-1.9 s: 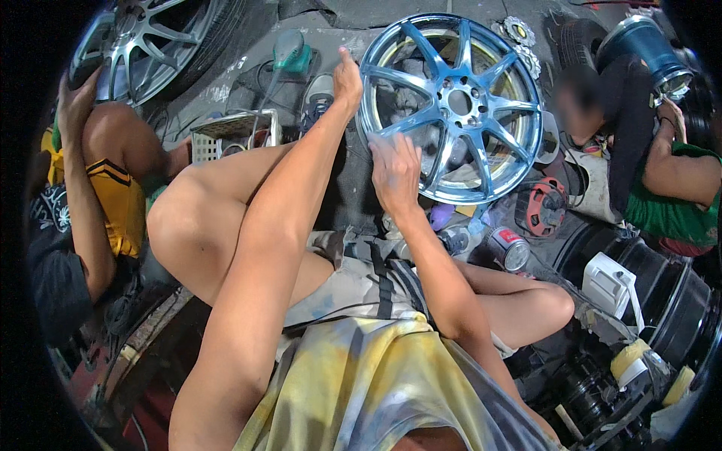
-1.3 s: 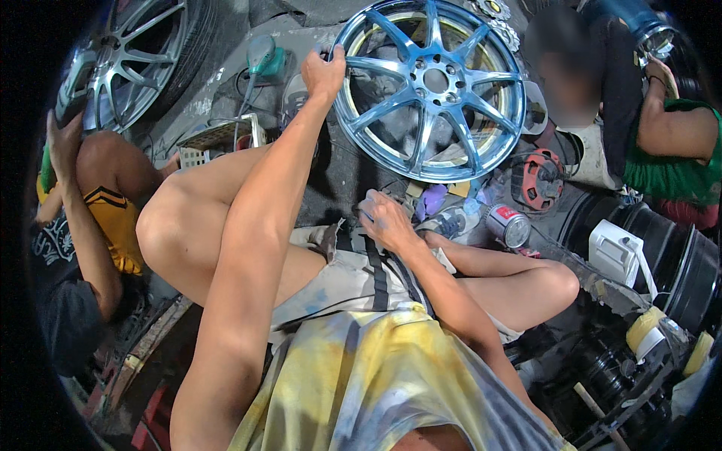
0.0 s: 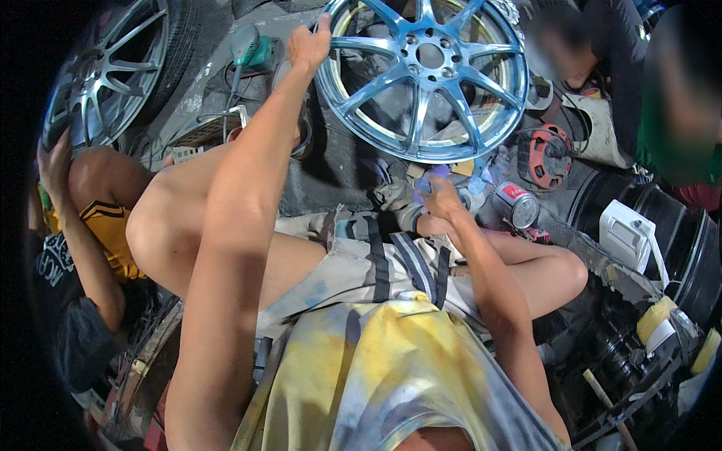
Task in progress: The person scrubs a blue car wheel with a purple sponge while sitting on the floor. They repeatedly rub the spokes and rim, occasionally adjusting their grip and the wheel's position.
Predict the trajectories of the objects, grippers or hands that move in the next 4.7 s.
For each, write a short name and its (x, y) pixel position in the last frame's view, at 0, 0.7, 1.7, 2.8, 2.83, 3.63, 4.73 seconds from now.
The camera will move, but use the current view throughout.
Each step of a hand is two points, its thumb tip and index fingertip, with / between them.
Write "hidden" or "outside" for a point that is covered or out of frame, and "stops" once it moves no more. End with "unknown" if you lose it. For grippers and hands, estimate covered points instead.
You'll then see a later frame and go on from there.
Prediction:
purple sanding sponge: (426, 184) (363, 119) (358, 120) (376, 120) (370, 116) (381, 107) (356, 121)
left hand: (329, 15)/(307, 29) (331, 16)/(316, 29) (337, 18)/(324, 31) stops
right hand: (420, 192)/(424, 184) (376, 139)/(366, 126) (381, 141)/(364, 123) (380, 131)/(374, 124) (380, 130)/(374, 124) (378, 111)/(373, 107) (366, 133)/(357, 120)

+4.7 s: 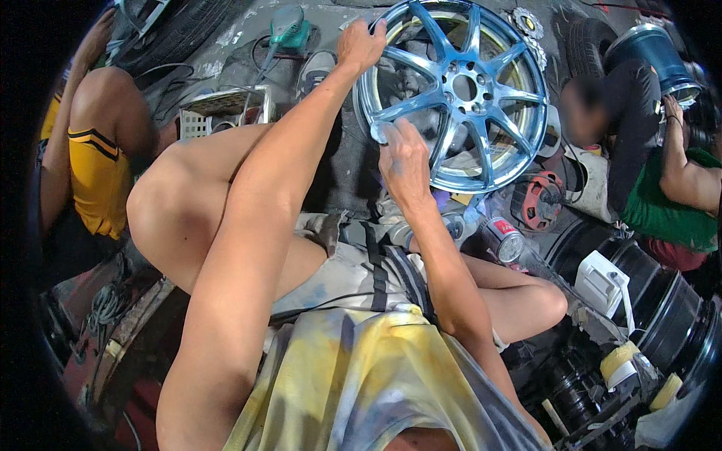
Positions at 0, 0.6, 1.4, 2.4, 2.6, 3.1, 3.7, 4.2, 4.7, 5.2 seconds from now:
purple sanding sponge: (382, 132) (399, 151) (431, 174) (435, 175) (427, 180) (425, 173) (420, 173) (431, 183) (388, 135) (404, 140)
right hand: (389, 145)/(384, 132) (395, 147)/(392, 142) (427, 188)/(425, 168) (434, 186)/(435, 176) (421, 185)/(422, 170) (420, 180)/(423, 171) (430, 189)/(427, 173) (421, 181)/(419, 167) (394, 156)/(391, 139) (398, 147)/(399, 140)

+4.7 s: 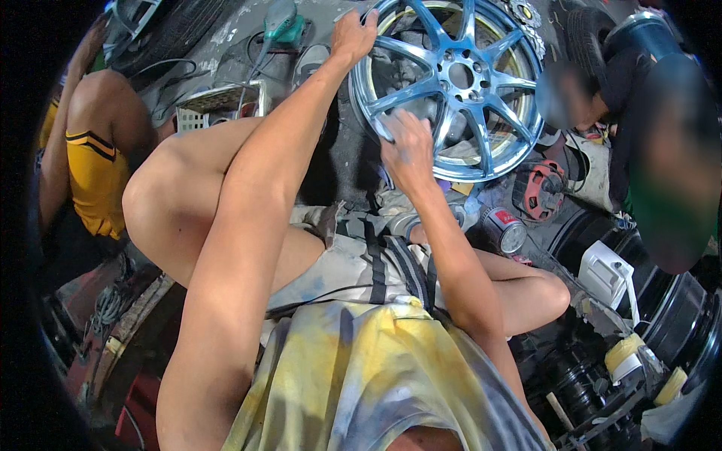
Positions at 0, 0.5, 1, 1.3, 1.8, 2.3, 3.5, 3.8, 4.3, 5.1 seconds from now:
purple sanding sponge: (385, 125) (401, 130) (465, 191) (437, 177) (454, 174) (433, 192) (443, 128) (441, 121) (448, 128) (448, 102)
right hand: (391, 146)/(387, 129) (395, 137)/(396, 130) (461, 191)/(461, 187) (440, 189)/(438, 168) (448, 181)/(447, 165) (433, 193)/(434, 182) (455, 145)/(444, 120) (450, 136)/(447, 119) (454, 139)/(448, 116) (457, 125)/(449, 99)

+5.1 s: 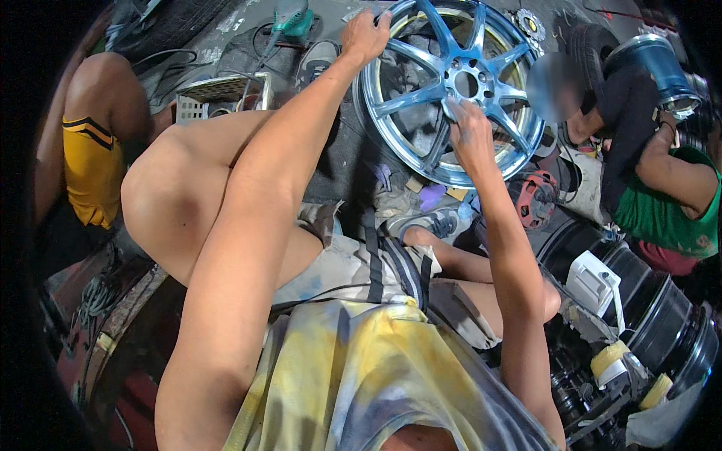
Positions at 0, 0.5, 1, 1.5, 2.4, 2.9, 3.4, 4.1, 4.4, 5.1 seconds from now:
purple sanding sponge: (451, 108) (425, 160) (423, 179) (475, 180) (465, 173) (453, 175) (445, 185) (458, 185) (449, 181) (510, 172)
small dark sandpaper piece: (377, 19) (378, 18) (371, 19) (369, 17) (373, 18) (372, 17) (371, 16) (371, 17) (369, 17) (424, 7)
left hand: (390, 14)/(379, 13) (385, 13)/(371, 21) (386, 14)/(374, 16) (385, 12)/(367, 15) (381, 14)/(362, 21) (380, 12)/(364, 20) (379, 12)/(362, 19) (382, 12)/(369, 18) (376, 12)/(362, 18) (443, 18)/(433, 8)
right hand: (458, 131)/(452, 106) (436, 163)/(433, 160) (432, 191)/(426, 166) (478, 193)/(475, 176) (463, 180)/(466, 185) (448, 178)/(451, 176) (451, 200)/(440, 176) (454, 188)/(453, 180) (450, 182)/(447, 170) (501, 182)/(501, 173)

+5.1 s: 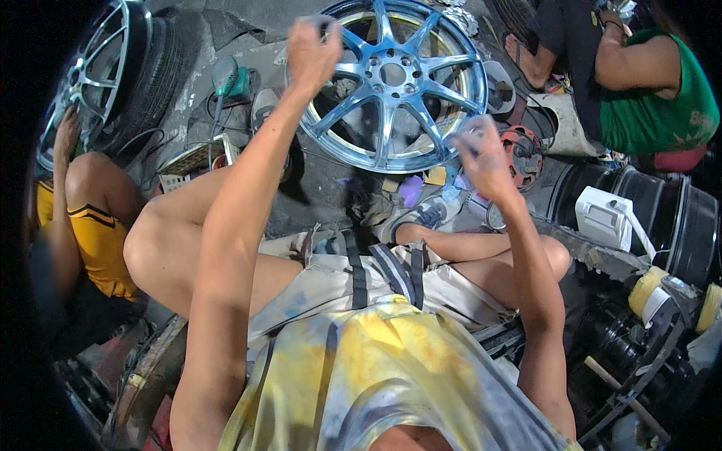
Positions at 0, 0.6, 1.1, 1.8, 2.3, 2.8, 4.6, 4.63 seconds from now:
purple sanding sponge: (465, 138) (535, 153) (520, 171) (515, 181) (511, 179) (509, 180) (503, 177) (503, 177)
small dark sandpaper piece: (323, 26) (418, 132) (416, 152) (412, 150) (428, 149) (451, 127) (463, 117) (480, 109)
left hand: (342, 28)/(332, 23) (411, 154)/(412, 144) (406, 167)/(419, 154) (408, 166)/(411, 153) (424, 162)/(423, 150) (458, 134)/(454, 128) (470, 125)/(461, 119) (483, 119)/(475, 112)
right hand: (460, 150)/(457, 141) (537, 153)/(530, 153) (521, 172)/(521, 169) (516, 178)/(517, 178) (512, 176)/(515, 176) (509, 182)/(512, 183) (505, 176)/(508, 175) (506, 175)/(509, 174)

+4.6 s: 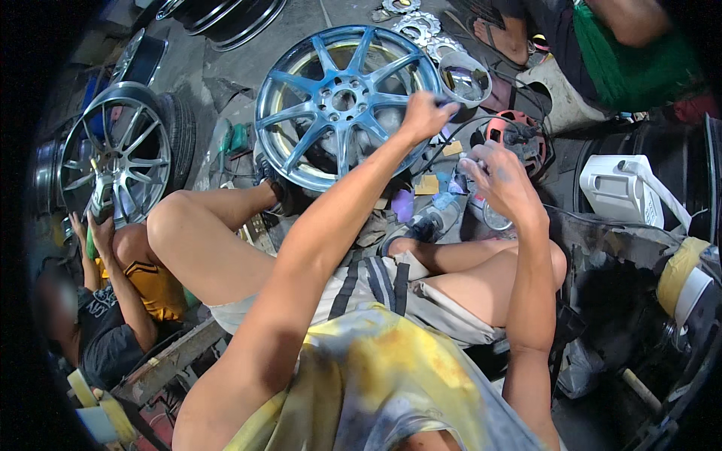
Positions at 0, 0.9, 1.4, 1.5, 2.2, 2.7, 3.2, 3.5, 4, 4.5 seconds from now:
blue spoked car wheel: (345, 105) (345, 105) (356, 101) (353, 101) (328, 107) stops
purple sanding sponge: (469, 166) (398, 112) (418, 161) (427, 146) (365, 121) (433, 111) (433, 127) (434, 129) (424, 128) (422, 134)
small dark sandpaper piece: (442, 103) (310, 49) (302, 109) (308, 116) (333, 98) (331, 173) (347, 177) (350, 175) (357, 166) (348, 176)
left hand: (448, 111)/(441, 107) (331, 65)/(326, 61) (309, 109)/(300, 109) (313, 117)/(299, 122) (351, 103)/(358, 106) (332, 183)/(330, 176) (346, 187)/(350, 177) (348, 185)/(352, 175) (352, 177)/(349, 171) (347, 187)/(354, 174)
right hand: (470, 163)/(478, 161) (398, 123)/(413, 114) (408, 149)/(414, 159) (419, 128)/(427, 139) (363, 120)/(369, 122) (420, 111)/(431, 112) (425, 120)/(440, 120) (421, 126)/(435, 125) (414, 128)/(429, 128) (411, 132)/(424, 130)

